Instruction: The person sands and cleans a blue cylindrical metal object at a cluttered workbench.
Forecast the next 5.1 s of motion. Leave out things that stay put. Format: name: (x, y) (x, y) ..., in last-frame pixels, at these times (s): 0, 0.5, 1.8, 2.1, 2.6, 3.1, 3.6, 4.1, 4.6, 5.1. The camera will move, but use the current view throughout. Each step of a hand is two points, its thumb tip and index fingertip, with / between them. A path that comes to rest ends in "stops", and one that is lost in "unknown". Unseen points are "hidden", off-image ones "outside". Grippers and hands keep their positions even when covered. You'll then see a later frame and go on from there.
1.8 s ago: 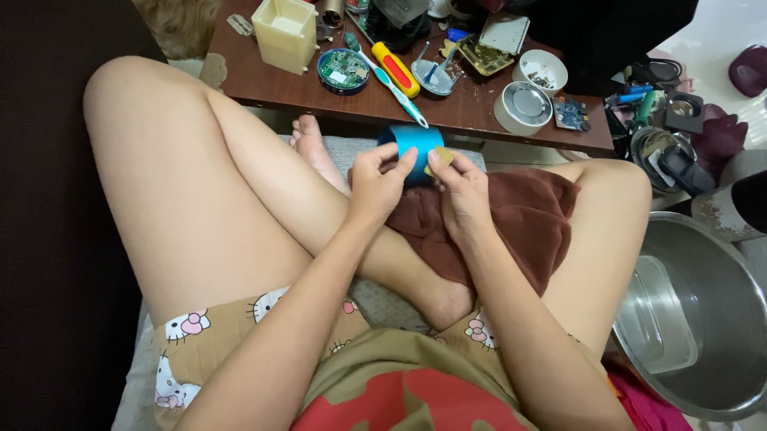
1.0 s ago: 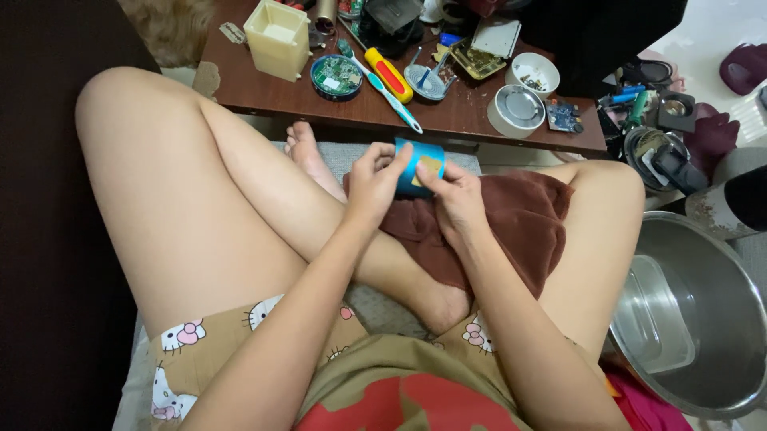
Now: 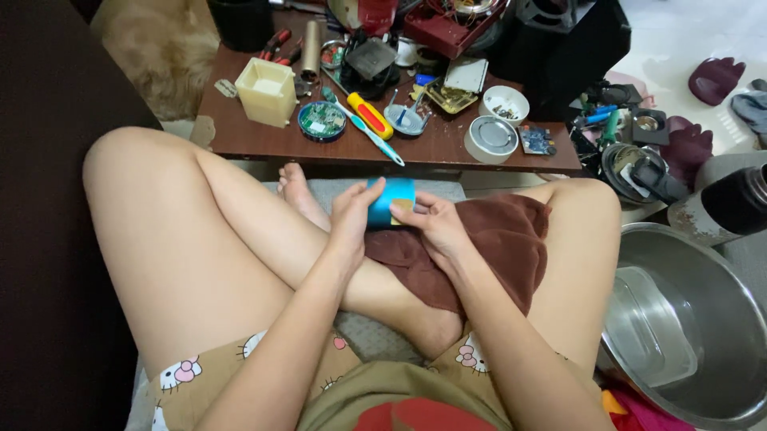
blue metal cylinder: (392, 201) (403, 202) (404, 211) (405, 208) (407, 212) (404, 207) (408, 207) (408, 206) (400, 196) (405, 212)
small yellow sandpaper piece: (401, 211) (426, 185) (426, 183) (428, 184) (433, 190) (431, 187) (434, 187) (433, 187) (423, 198) (430, 184)
left hand: (380, 180)/(383, 187) (390, 183)/(395, 196) (313, 237)/(310, 232) (186, 185)/(216, 165) (153, 172)/(185, 153) (223, 203)/(253, 179) (148, 204)/(185, 180) (165, 207)/(194, 184) (220, 209)/(234, 187) (197, 211)/(223, 198)
right hand: (396, 210)/(393, 195) (424, 179)/(411, 184) (423, 179)/(414, 185) (422, 183)/(419, 192) (428, 187)/(419, 188) (426, 184)/(417, 187) (430, 183)/(422, 186) (431, 183)/(422, 184) (421, 192)/(409, 189) (431, 183)/(420, 187)

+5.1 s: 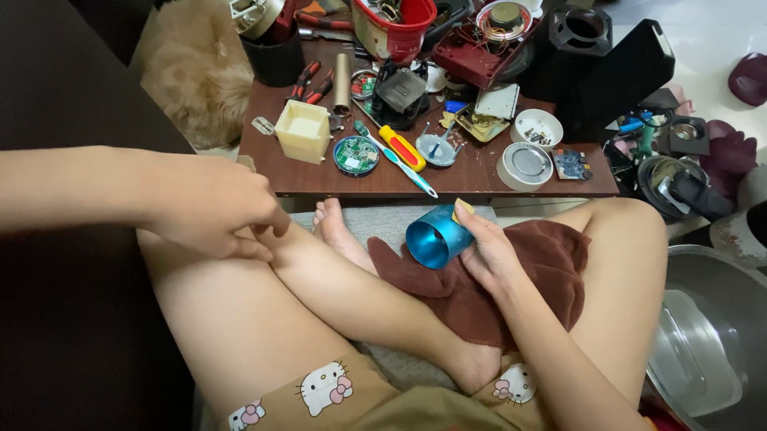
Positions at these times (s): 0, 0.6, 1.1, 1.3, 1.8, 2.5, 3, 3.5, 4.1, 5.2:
blue metal cylinder: (439, 237) (437, 214) (449, 205) (433, 208) (442, 233) (420, 239) (422, 239) (410, 235) (425, 241) (415, 230)
small yellow sandpaper piece: (463, 210) (469, 203) (469, 217) (454, 231) (461, 212) (440, 220) hidden hidden hidden (417, 226)
left hand: (256, 257)/(276, 240) (377, 270)/(367, 259) (450, 227)/(418, 241) (441, 213)/(399, 199) (438, 231)/(430, 238) (419, 203)/(445, 221) (431, 214)/(446, 223) (427, 211)/(421, 230) (438, 224)/(448, 236) (383, 196)/(416, 202)
right hand: (463, 209)/(453, 212) (475, 199)/(460, 193) (469, 212)/(460, 200) (451, 229)/(446, 210) (460, 207)/(452, 214) (433, 231)/(434, 218) (433, 237)/(431, 219) (427, 243)/(425, 231) (425, 243)/(422, 222) (421, 247)/(427, 212)

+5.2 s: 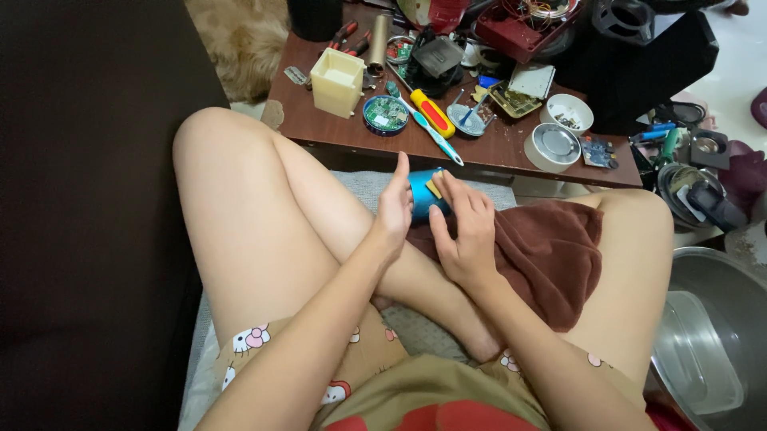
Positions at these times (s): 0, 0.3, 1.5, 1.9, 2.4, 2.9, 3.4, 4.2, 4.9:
blue metal cylinder: (428, 195) (435, 202) (438, 205) (439, 199) (432, 194) (433, 194) (432, 200) (424, 181) (439, 210)
left hand: (398, 159)/(430, 171) (414, 162)/(447, 181) (425, 164)/(426, 199) (412, 161)/(435, 185) (408, 155)/(412, 186) (409, 158)/(436, 180) (430, 172)/(446, 194) (385, 151)/(428, 166) (419, 162)/(445, 199)

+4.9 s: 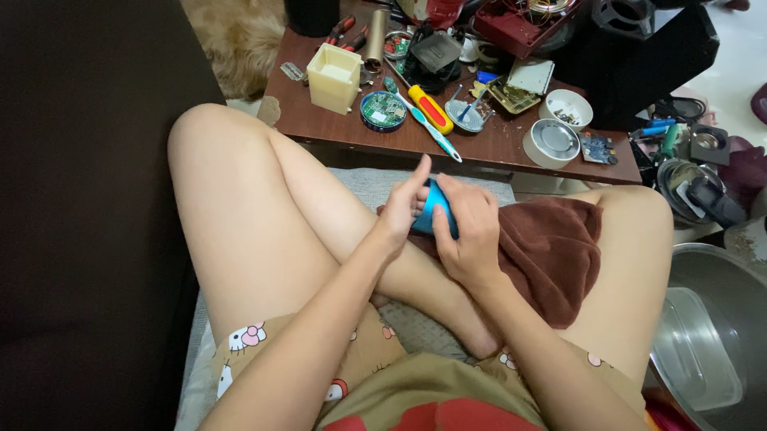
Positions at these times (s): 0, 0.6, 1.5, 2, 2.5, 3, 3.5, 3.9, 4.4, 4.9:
blue metal cylinder: (437, 208) (445, 220) (445, 212) (451, 205) (451, 206) (445, 212) (440, 209) (434, 228) (440, 187) (438, 179)
small yellow sandpaper piece: hidden hidden hidden hidden hidden hidden (469, 191) (447, 202) (471, 183) (454, 189)
left hand: (417, 160)/(443, 198) (433, 167)/(432, 211) (428, 169)/(437, 196) (442, 191)/(449, 190) (442, 189)/(447, 191) (434, 180)/(438, 188) (430, 185)/(437, 187) (438, 183)/(433, 195) (461, 194)/(433, 159) (436, 160)/(418, 161)
right hand: (438, 210)/(440, 179) (434, 211)/(450, 179) (430, 213)/(458, 186) (428, 215)/(461, 176) (425, 216)/(468, 175) (427, 215)/(457, 183) (494, 181)/(479, 178) (458, 204)/(447, 195) (480, 187)/(470, 178) (464, 195)/(460, 192)

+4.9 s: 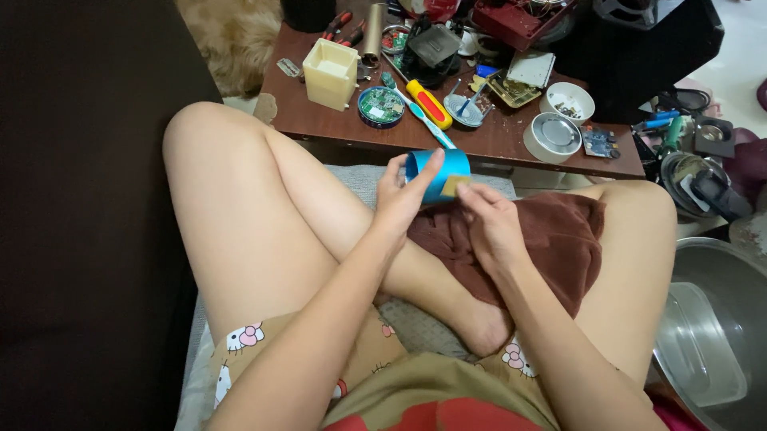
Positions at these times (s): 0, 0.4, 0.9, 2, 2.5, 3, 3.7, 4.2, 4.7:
blue metal cylinder: (439, 175) (439, 174) (444, 183) (447, 197) (458, 201) (458, 200) (455, 193) stops
small yellow sandpaper piece: (454, 186) (458, 182) (467, 175) (458, 189) (476, 192) (479, 188) (477, 190) (470, 191) (460, 200)
left hand: (435, 156)/(418, 158) (434, 155)/(419, 160) (446, 170)/(423, 160) (448, 176)/(437, 167) (459, 193)/(442, 174) (469, 219)/(448, 171) (466, 205)/(442, 167) (458, 228)/(444, 154) (453, 181)/(433, 171)
right hand: (465, 191)/(460, 188) (467, 190)/(463, 187) (476, 183)/(469, 178) (468, 189)/(455, 180) (483, 187)/(467, 183) (487, 185)/(469, 178) (487, 186)/(474, 180) (479, 189)/(474, 175) (474, 186)/(462, 179)

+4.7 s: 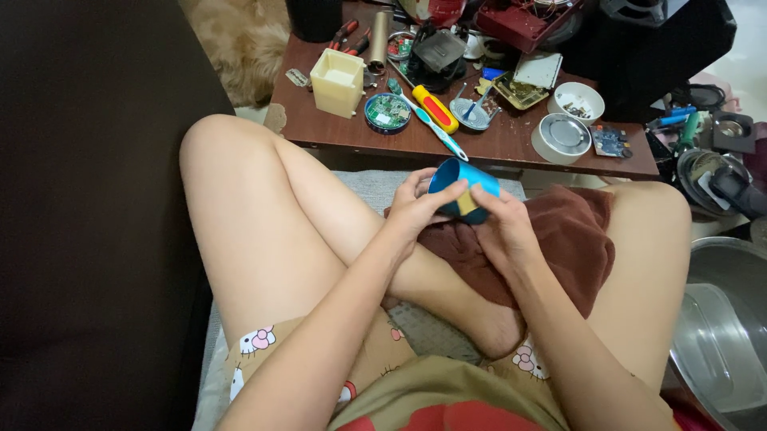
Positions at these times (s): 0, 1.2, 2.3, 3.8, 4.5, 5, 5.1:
small yellow sandpaper piece: (467, 202) (478, 205) (478, 198) (478, 184) (467, 194) (483, 183) (483, 183)
left hand: (459, 183)/(440, 173) (466, 201)/(441, 165) (462, 197)/(428, 164) (453, 226)/(445, 173) stops

